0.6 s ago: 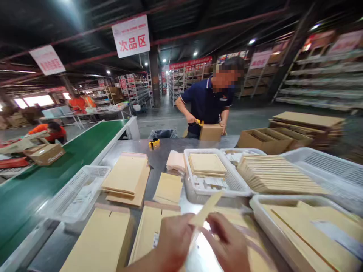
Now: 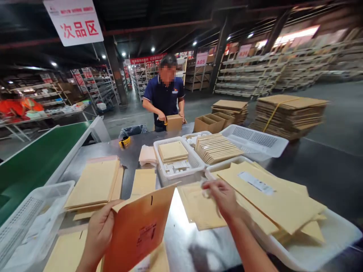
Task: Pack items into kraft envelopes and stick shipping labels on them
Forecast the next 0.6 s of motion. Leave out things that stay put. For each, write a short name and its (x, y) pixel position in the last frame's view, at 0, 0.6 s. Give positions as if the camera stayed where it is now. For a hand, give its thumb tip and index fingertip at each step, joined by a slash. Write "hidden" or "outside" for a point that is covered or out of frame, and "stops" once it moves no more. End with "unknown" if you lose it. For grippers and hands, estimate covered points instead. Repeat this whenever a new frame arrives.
labelled kraft envelope: (139, 230) (158, 233)

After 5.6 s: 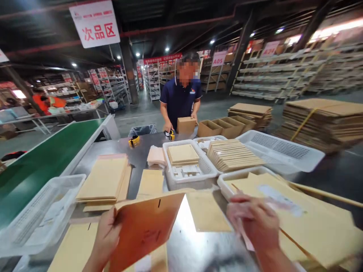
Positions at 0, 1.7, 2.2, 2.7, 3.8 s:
labelled kraft envelope: (145, 229) (174, 228) (293, 239) hidden hidden
labelled kraft envelope: (149, 261) (149, 261) (149, 261) (154, 214) (171, 229)
small kraft envelope: (207, 211) (207, 211) (207, 211) (203, 201) (186, 195)
bunch of adhesive backing strips: (243, 225) (237, 215) (318, 263) (216, 209) (217, 214)
left hand: (124, 213)/(128, 210) (161, 218)/(162, 208) (140, 233)/(142, 232) (138, 227)/(144, 210) (173, 221)/(178, 226)
right hand: (239, 199)/(246, 213) (197, 224)/(197, 218) (339, 232)/outside (193, 194)/(195, 192) (200, 191)/(199, 194)

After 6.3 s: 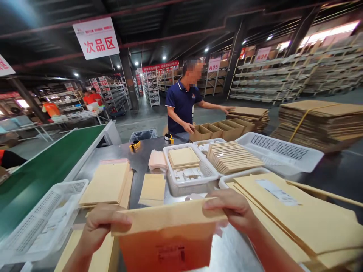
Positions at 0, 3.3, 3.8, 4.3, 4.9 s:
labelled kraft envelope: (169, 238) hidden (217, 188) (268, 208) (288, 214)

